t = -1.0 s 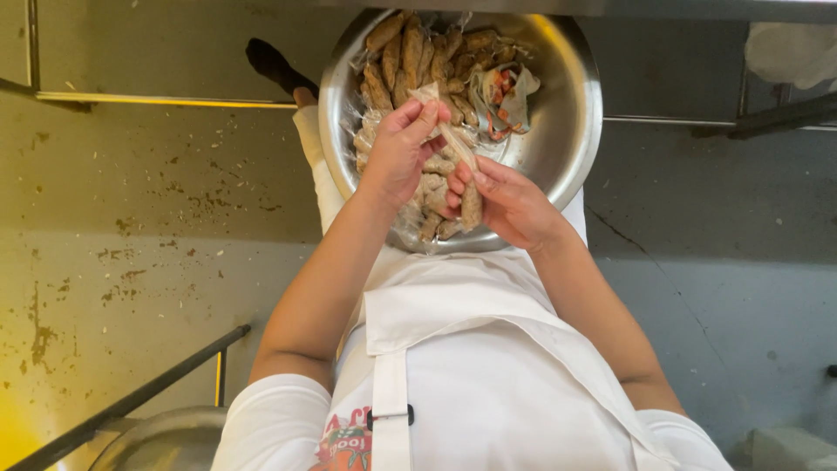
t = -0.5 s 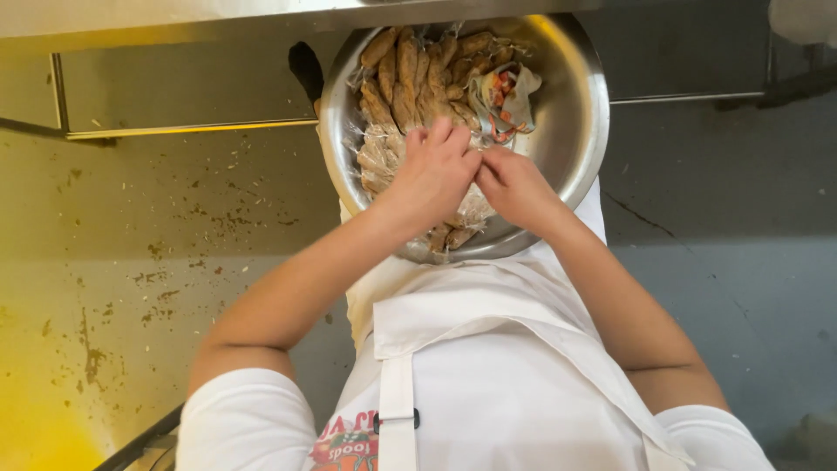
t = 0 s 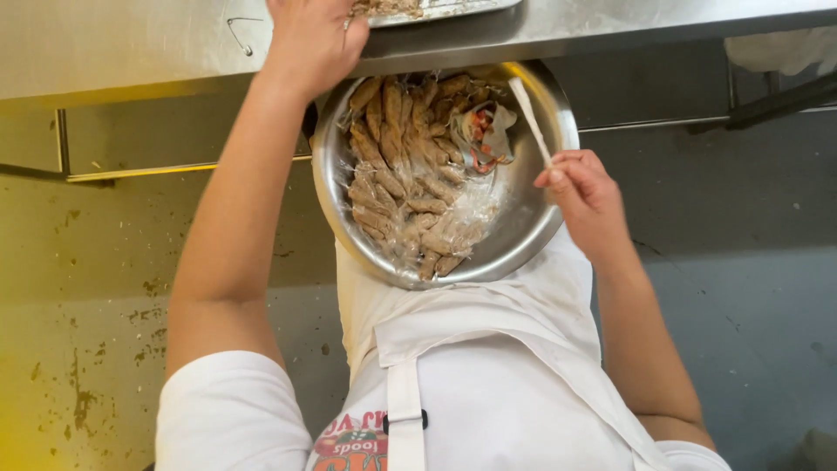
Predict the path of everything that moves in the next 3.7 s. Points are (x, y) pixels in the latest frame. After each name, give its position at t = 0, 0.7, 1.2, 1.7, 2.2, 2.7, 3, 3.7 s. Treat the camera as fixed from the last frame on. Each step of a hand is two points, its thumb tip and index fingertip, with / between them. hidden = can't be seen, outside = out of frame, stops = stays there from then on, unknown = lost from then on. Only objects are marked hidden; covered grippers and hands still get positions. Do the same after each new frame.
plastic-wrapped brown sausage: hidden (456, 212) (474, 208) (490, 204) (505, 200) hidden hidden hidden
crumpled white and orange patterned cloth: (483, 135) (483, 135) (483, 135) (483, 135) (483, 135) (505, 182) (504, 154) (485, 139)
right hand: (554, 172)/(539, 182) (466, 172)/(465, 176) (468, 197)/(464, 192) (463, 205)/(467, 197) (507, 179)/(497, 184) (516, 169)/(506, 169) (527, 160)/(517, 161) (425, 204)/(426, 207)

